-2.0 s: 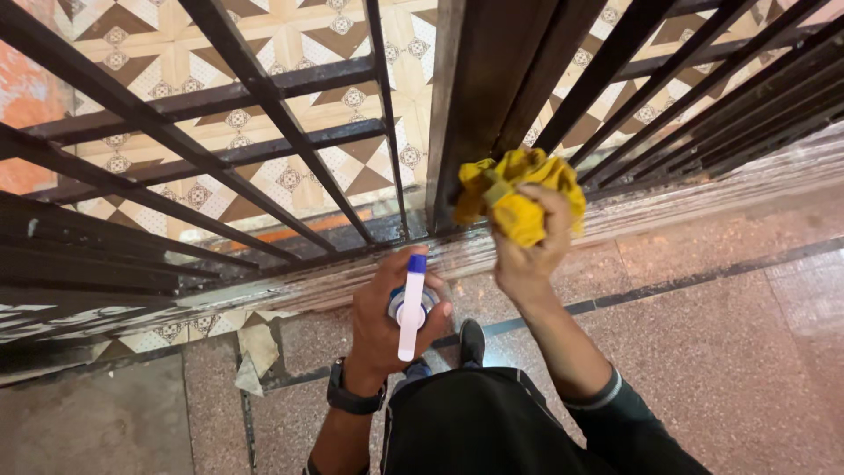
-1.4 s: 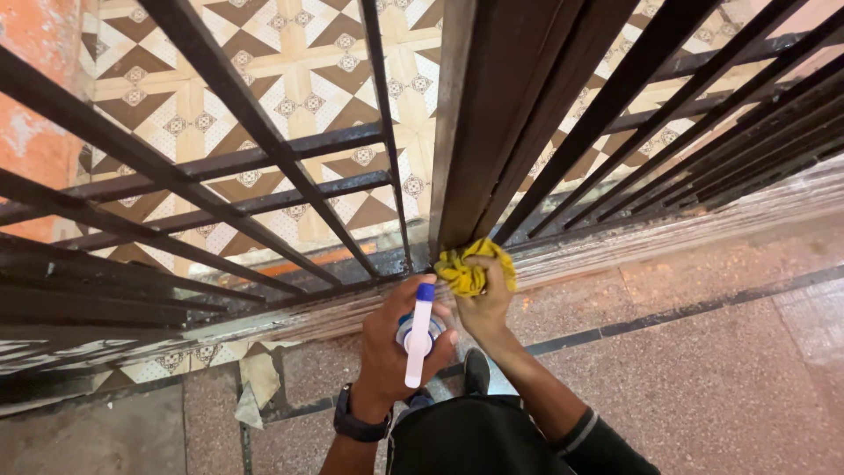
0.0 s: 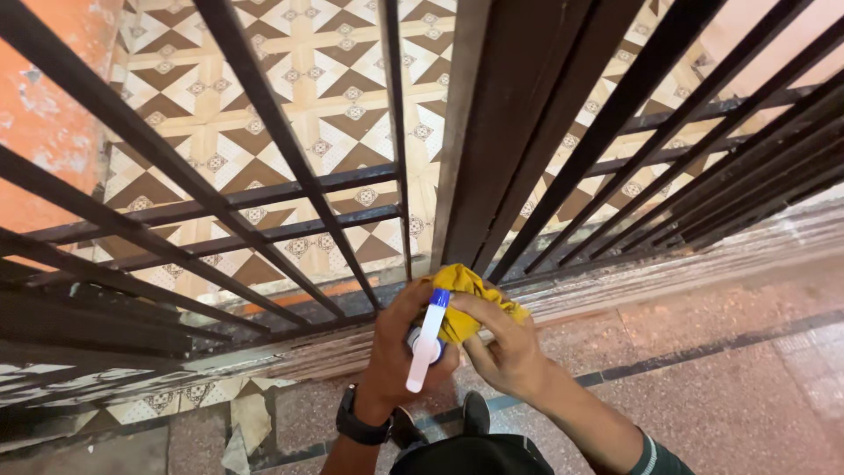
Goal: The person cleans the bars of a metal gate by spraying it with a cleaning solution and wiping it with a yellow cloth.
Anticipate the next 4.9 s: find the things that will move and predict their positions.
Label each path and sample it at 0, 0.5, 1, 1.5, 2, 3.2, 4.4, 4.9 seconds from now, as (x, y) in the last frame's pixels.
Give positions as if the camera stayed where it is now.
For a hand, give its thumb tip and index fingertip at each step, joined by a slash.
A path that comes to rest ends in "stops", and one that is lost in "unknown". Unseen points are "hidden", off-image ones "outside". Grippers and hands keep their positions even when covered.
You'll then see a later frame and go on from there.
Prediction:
yellow cloth: (472, 300) (472, 268) (448, 282) (461, 275) (456, 286) (605, 191) (551, 221) (510, 277)
spray bottle with white head and blue nozzle: (426, 344) (425, 351) (433, 358) (434, 348) (398, 379) (422, 386) (425, 353) (438, 349)
left hand: (453, 347)/(440, 285) (452, 347)/(430, 288) (457, 358)/(445, 302) (459, 355)/(449, 296) (432, 377)/(416, 324) (458, 388)/(445, 331) (457, 363)/(454, 304) (466, 362)/(466, 300)
right hand: (468, 329)/(455, 300) (457, 277)/(461, 269) (444, 316)/(448, 291) (441, 299)/(448, 278) (432, 296)/(448, 297) (572, 183)/(601, 181) (522, 234)/(550, 220) (488, 280)/(511, 274)

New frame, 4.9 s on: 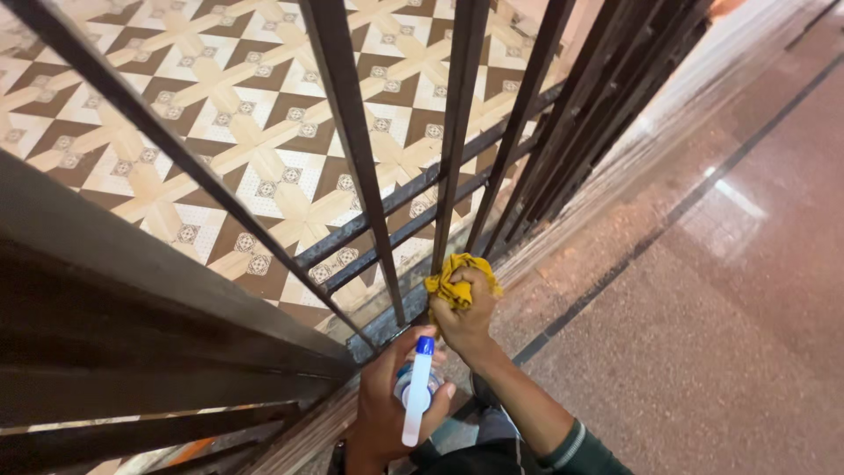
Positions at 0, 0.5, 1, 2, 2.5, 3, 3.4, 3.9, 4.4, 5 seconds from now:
yellow cloth: (460, 281) (552, 196) (573, 171) (535, 246) (486, 278) (485, 261) (487, 299) (479, 288) (473, 303) (471, 307)
spray bottle with white head and blue nozzle: (417, 388) (448, 368) (454, 368) (452, 363) (444, 363) (447, 361) (448, 361) (449, 359) (440, 365) (438, 366)
left hand: (448, 388)/(428, 328) (482, 362)/(454, 307) (486, 355)/(454, 302) (481, 352)/(452, 297) (477, 353)/(445, 304) (479, 349)/(449, 299) (479, 349)/(446, 297) (479, 350)/(448, 300) (472, 350)/(438, 300) (469, 349)/(435, 301)
right hand: (441, 291)/(460, 278) (526, 208)/(544, 187) (537, 184)/(561, 161) (507, 254)/(526, 239) (486, 284)/(483, 264) (472, 265)/(481, 255) (475, 313)/(473, 291) (476, 313)/(470, 278) (481, 319)/(481, 289) (461, 320)/(473, 297)

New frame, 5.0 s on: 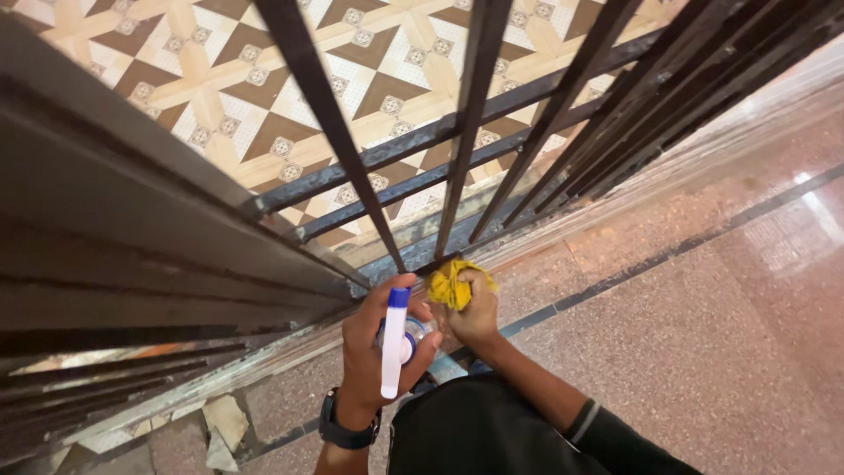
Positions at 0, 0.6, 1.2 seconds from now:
yellow cloth: (456, 284) (431, 257) (439, 253)
spray bottle with white head and blue nozzle: (398, 343) (395, 361) (406, 349)
right hand: (443, 294)/(460, 274) (416, 282)/(427, 246) (412, 283)/(423, 247)

